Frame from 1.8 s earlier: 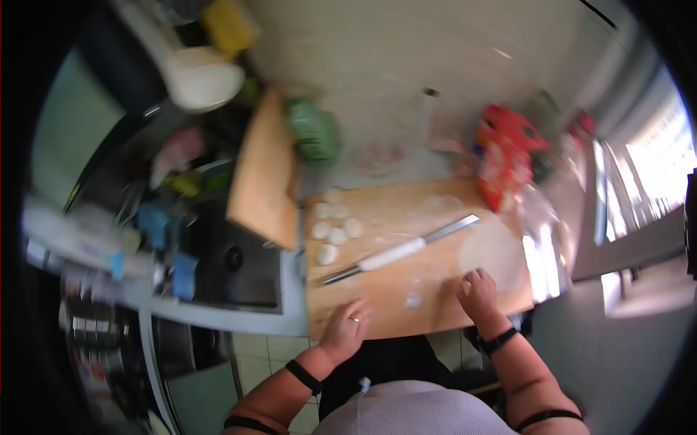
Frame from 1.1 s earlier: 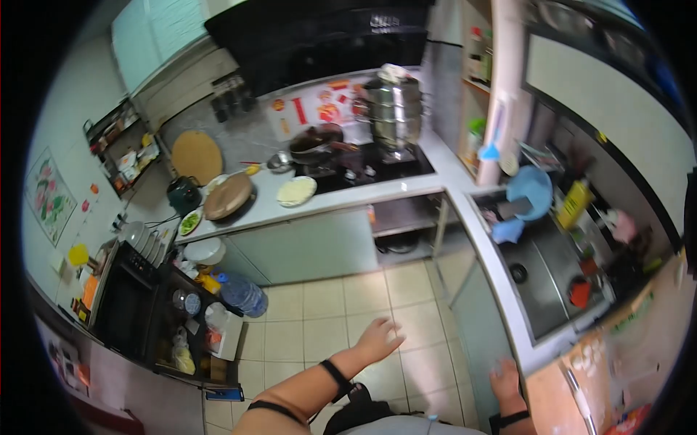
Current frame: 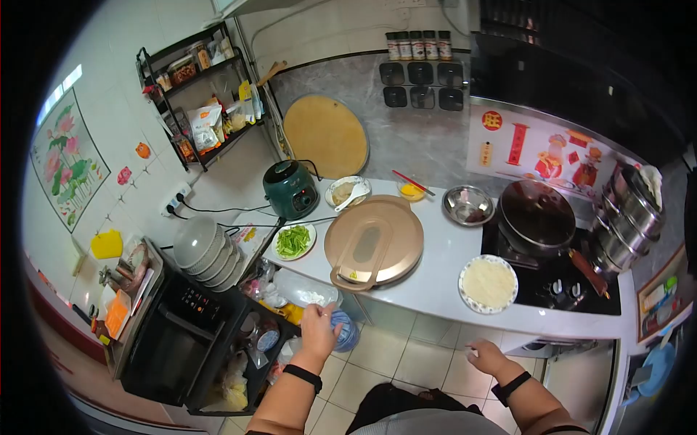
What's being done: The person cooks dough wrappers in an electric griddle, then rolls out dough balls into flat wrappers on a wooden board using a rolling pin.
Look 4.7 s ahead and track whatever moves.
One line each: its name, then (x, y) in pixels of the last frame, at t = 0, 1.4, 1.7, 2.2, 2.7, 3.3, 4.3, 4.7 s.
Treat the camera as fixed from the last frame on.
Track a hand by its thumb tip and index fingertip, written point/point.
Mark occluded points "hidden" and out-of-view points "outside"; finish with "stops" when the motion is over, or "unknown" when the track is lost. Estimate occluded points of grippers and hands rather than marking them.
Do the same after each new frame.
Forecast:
bronze griddle lid: (374, 239) (382, 168) (380, 167) (379, 163) (376, 161) (343, 179) (373, 279) hidden
partly cooked flatbread: hidden (371, 250) (369, 230) (373, 231) (373, 240) hidden hidden hidden
left hand: (339, 327)/(333, 306) (360, 129)/(359, 120) (360, 128)/(359, 120) (360, 128)/(360, 119) (360, 128)/(360, 120) (333, 213)/(336, 209) (380, 386)/(392, 381) (412, 426)/(409, 420)
right hand: (467, 357)/(467, 348) (400, 241)/(408, 243) (390, 218)/(394, 217) (357, 267)/(357, 265) (381, 261)/(381, 260) (432, 321)/(437, 317) outside outside

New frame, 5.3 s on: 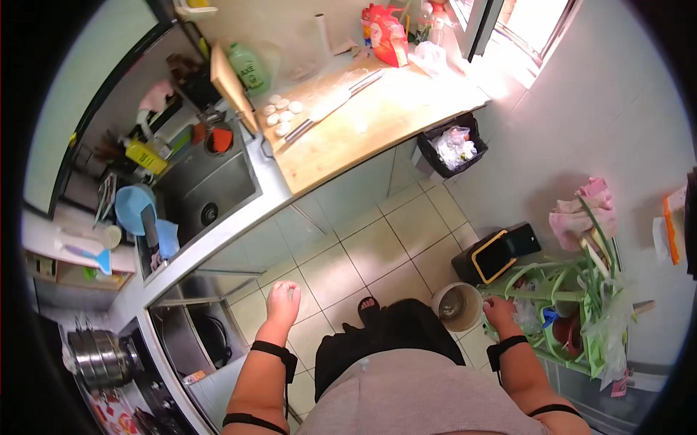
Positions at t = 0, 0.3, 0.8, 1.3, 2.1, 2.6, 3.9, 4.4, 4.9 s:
flat raw dough wrapper: hidden (409, 89) (409, 89) (409, 89) (413, 104) (421, 109) (427, 101) stops
left hand: (298, 290)/(295, 291) (315, 243)/(312, 244) (304, 153)/(301, 148) (328, 120)/(324, 107) (331, 118)/(324, 105) (331, 118)/(325, 105) (330, 119)/(328, 106) (318, 101)/(306, 92) (323, 101)/(305, 95)
right hand: (484, 307)/(486, 306) (479, 258)/(481, 258) (361, 109)/(355, 103) (345, 97)/(337, 90) (438, 94)/(446, 96) (450, 101)/(455, 100) (350, 95)/(343, 87) (321, 103)/(314, 90) (319, 102)/(315, 88)

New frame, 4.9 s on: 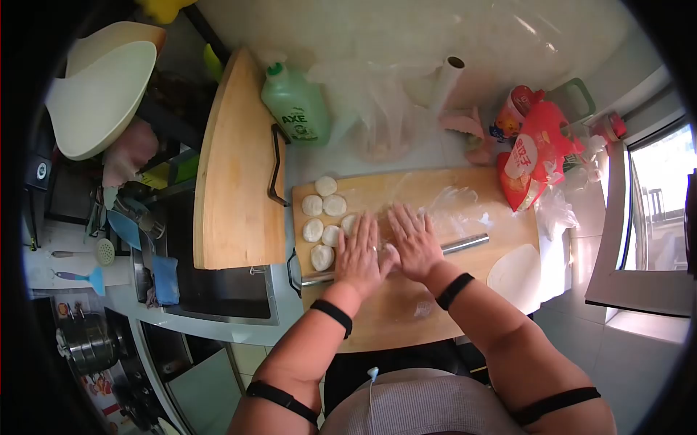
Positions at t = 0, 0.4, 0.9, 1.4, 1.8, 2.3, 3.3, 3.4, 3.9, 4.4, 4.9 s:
steel rolling pin: (394, 261) (397, 269) (422, 296) (476, 272) (468, 271) (464, 268) (419, 268) (417, 266) (399, 266) (410, 261) (467, 240)
floured round dough sheet: (387, 260) (389, 267) (405, 293) (479, 259) (471, 257) (468, 250) (442, 260) (440, 259) (428, 255) (429, 255) (423, 255)
small dough ball: (326, 186) (326, 186) (326, 186) (340, 188) (355, 189) stops
small dough ball: (313, 206) (313, 206) (313, 206) (320, 203) (314, 229) (333, 198) stops
small dough ball: (350, 224) (350, 224) (350, 224) (350, 224) (350, 224) (378, 222) (371, 220) stops
small dough ball: (313, 229) (313, 229) (313, 231) (313, 231) (337, 238) (329, 223) stops
small dough ball: (331, 236) (331, 236) (335, 233) (344, 235) (351, 236) (359, 237) (345, 233) stops
left hand: (396, 257)/(373, 222) (396, 278)/(378, 240) (354, 272)/(340, 242) (375, 219)/(355, 188) (362, 277)/(339, 236) (403, 272)/(411, 247) (430, 271)/(408, 247) (423, 266)/(403, 241) (392, 256)/(386, 248) (405, 262)/(390, 250) (390, 249)/(387, 254)
right hand: (390, 250)/(394, 215) (396, 270)/(398, 233) (432, 308)/(423, 290) (469, 287)/(480, 274) (463, 283)/(473, 271) (460, 278)/(477, 262) (405, 324)/(425, 290) (404, 324)/(424, 291) (397, 320)/(413, 306) (420, 329)/(432, 296) (464, 296)/(478, 274)

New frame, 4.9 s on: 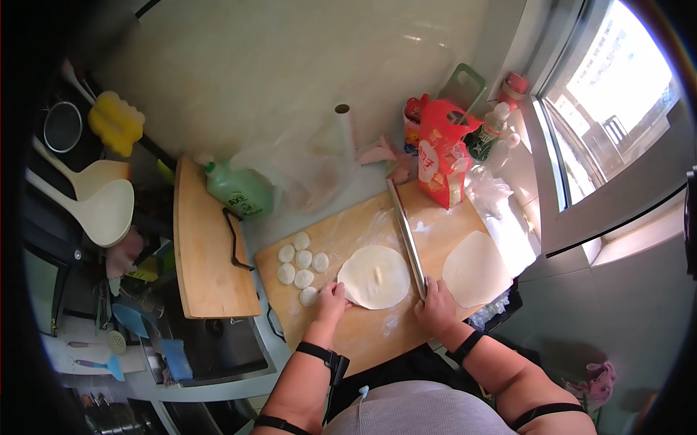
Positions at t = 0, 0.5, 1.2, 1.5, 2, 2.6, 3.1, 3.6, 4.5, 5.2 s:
steel rolling pin: (412, 250) (415, 256) (415, 256) (415, 256) (415, 256) (415, 257) (413, 250) (405, 252) (385, 268) (384, 269)
left hand: (343, 280)/(344, 286) (357, 297)/(359, 299) (360, 298)/(360, 301) (361, 300)/(361, 304) (360, 299)/(360, 304) (374, 302)/(359, 279) (385, 295)/(370, 264) (371, 312)/(373, 302) (377, 284)/(371, 262) (371, 273)/(359, 251)
right hand: (424, 299)/(430, 275) (450, 163)/(452, 165) (440, 167)/(440, 165) (441, 155)/(444, 154) (402, 223)/(394, 219) (407, 274)/(403, 259) (423, 302)/(429, 275) (448, 286)/(444, 271) (398, 272)/(383, 254) (368, 273)/(365, 243)

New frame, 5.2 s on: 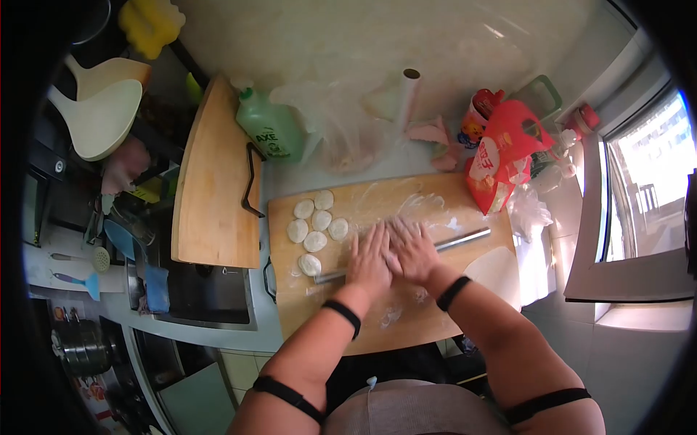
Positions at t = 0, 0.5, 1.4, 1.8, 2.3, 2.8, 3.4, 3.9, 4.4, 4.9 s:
steel rolling pin: (402, 256) (401, 265) (436, 270) (448, 280) (397, 290) (378, 291) (408, 269) (414, 263) (417, 284) (414, 286)
floured round dough sheet: (390, 253) (388, 261) (422, 265) (444, 258) (411, 272) (405, 276) (400, 273) (412, 259) (401, 269) (404, 266)
left hand: (390, 257)/(384, 230) (391, 268)/(384, 242) (371, 316)/(355, 282) (395, 249)/(381, 217) (364, 285)/(389, 291) (365, 290)/(382, 293) (374, 290)/(379, 292) (363, 249)/(375, 245) (414, 307)/(410, 277) (410, 295)/(406, 265)
right hand: (387, 256)/(392, 223) (386, 270)/(388, 231) (444, 282)/(438, 268) (440, 291)/(446, 286) (394, 310)/(400, 294) (390, 347)/(395, 318) (465, 292)/(454, 279) (456, 260)/(441, 242) (410, 309)/(413, 274) (404, 295)/(410, 257)

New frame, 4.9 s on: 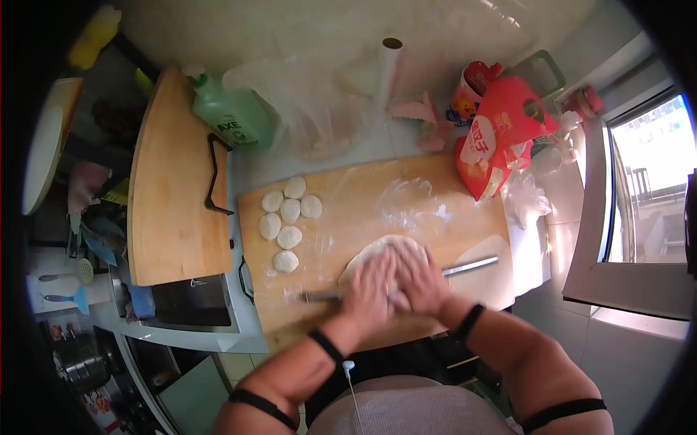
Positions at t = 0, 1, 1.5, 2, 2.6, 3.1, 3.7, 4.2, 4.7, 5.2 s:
steel rolling pin: (400, 279) (403, 277) (436, 258) (354, 289) (402, 274) (396, 255) (394, 262) (396, 271) (393, 239) (428, 249)
floured round dough sheet: (388, 261) (392, 265) (426, 242) (387, 266) (386, 262) (387, 253) (383, 257) (377, 251) (384, 238) (423, 233)
left hand: (396, 293)/(389, 260) (385, 261)/(374, 226) (398, 289)/(395, 265) (334, 292)/(362, 294) (378, 300)/(379, 299) (387, 255)/(382, 226) (387, 263)/(378, 231) (388, 281)/(381, 245) (380, 258)/(374, 224) (374, 284)/(383, 277)
right hand: (388, 294)/(394, 251) (398, 268)/(405, 227) (439, 280)/(446, 255) (363, 343)/(372, 312) (461, 283)/(447, 271) (390, 255)/(388, 223) (379, 266)/(385, 226) (384, 279)/(387, 237) (400, 260)/(390, 229) (428, 278)/(423, 258)

